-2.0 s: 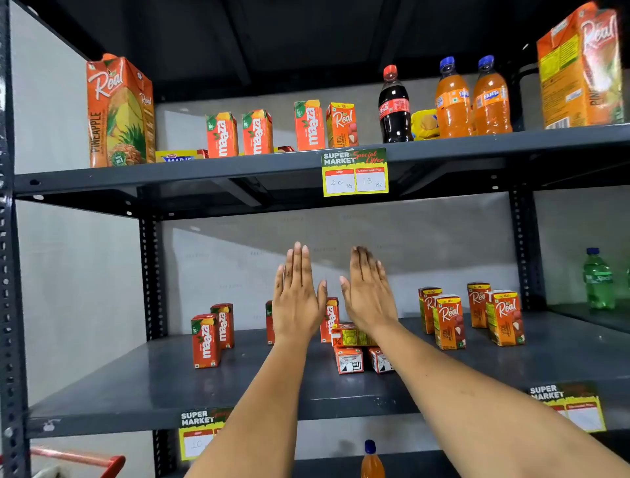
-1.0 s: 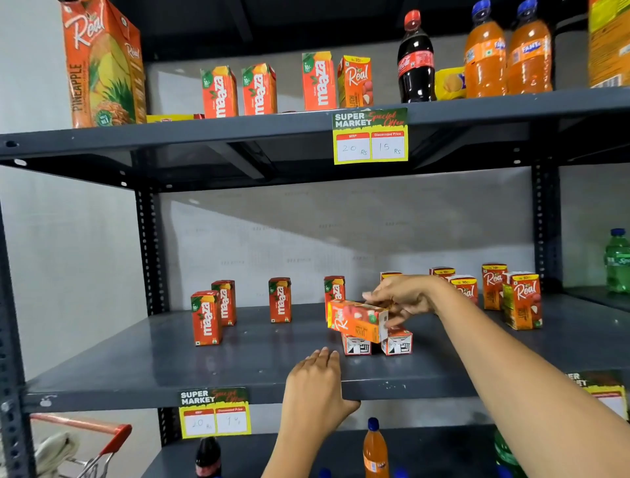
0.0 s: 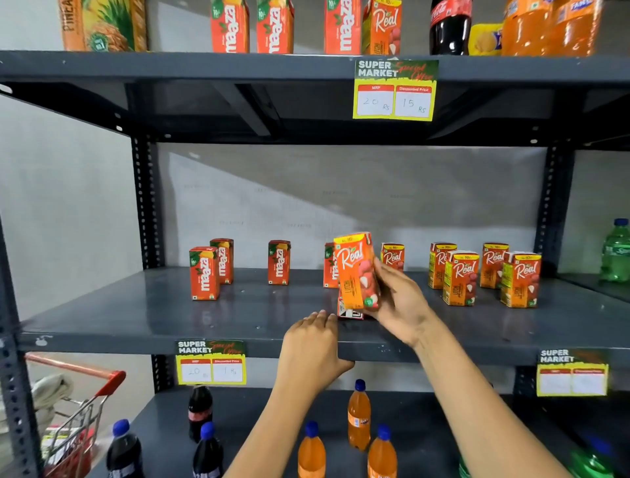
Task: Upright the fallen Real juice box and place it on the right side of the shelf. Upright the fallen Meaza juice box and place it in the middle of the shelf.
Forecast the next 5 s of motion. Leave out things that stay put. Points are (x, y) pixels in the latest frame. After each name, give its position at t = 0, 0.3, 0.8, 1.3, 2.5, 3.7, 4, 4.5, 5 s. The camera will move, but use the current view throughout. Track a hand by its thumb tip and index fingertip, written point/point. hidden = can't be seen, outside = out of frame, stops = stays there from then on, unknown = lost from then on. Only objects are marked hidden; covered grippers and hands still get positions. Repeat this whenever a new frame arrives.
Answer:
Real litchi juice box: (356, 271) (366, 274) (388, 261) (415, 278) stops
Maaza mango juice box: (397, 307) (397, 307) (397, 307) (397, 307) (379, 287) (303, 251) (276, 278) stops
left hand: (353, 356)/(335, 317) (353, 351)/(337, 308) (355, 349)/(338, 304) (357, 350)/(339, 302) (356, 349)/(338, 304) (318, 349)/(302, 308) (307, 361)/(295, 335) (338, 356)/(322, 305) (340, 352)/(327, 308)
right hand: (373, 262)/(352, 261) (376, 264)/(351, 268) (399, 250)/(380, 250) (424, 269)/(419, 262) (380, 282)/(385, 285) (311, 261)/(313, 253) (285, 283)/(290, 276) (328, 298)/(354, 284) (337, 279)/(355, 296)

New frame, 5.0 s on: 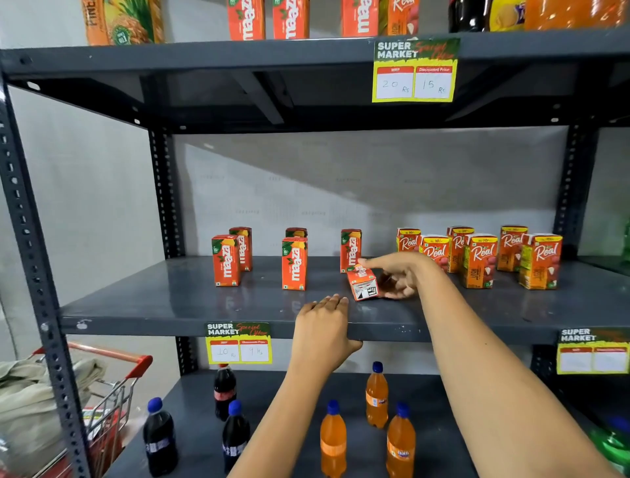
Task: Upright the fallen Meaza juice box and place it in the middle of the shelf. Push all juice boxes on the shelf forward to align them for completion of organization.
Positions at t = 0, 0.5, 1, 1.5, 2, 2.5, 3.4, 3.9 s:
Maaza mango juice box: (363, 283) (358, 252) (369, 240) (357, 255) (356, 263) stops
left hand: (360, 333)/(346, 291) (362, 332)/(347, 291) (362, 330)/(349, 287) (361, 331)/(348, 289) (319, 304)/(327, 292) (305, 281)/(275, 272) stops
right hand: (355, 264)/(373, 280) (367, 255)/(366, 255) (380, 247)/(378, 239) (365, 262)/(366, 255) (356, 282)/(380, 267) (341, 283)/(374, 276) stops

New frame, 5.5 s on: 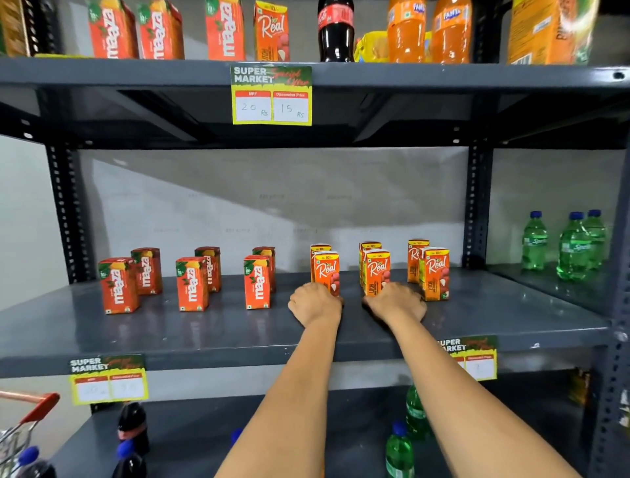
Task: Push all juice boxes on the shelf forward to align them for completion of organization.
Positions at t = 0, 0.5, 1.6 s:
left hand: (338, 297)/(312, 295) (333, 296)/(303, 293) (320, 313)/(298, 306)
right hand: (365, 296)/(391, 295) (364, 297)/(389, 294) (359, 308)/(381, 304)

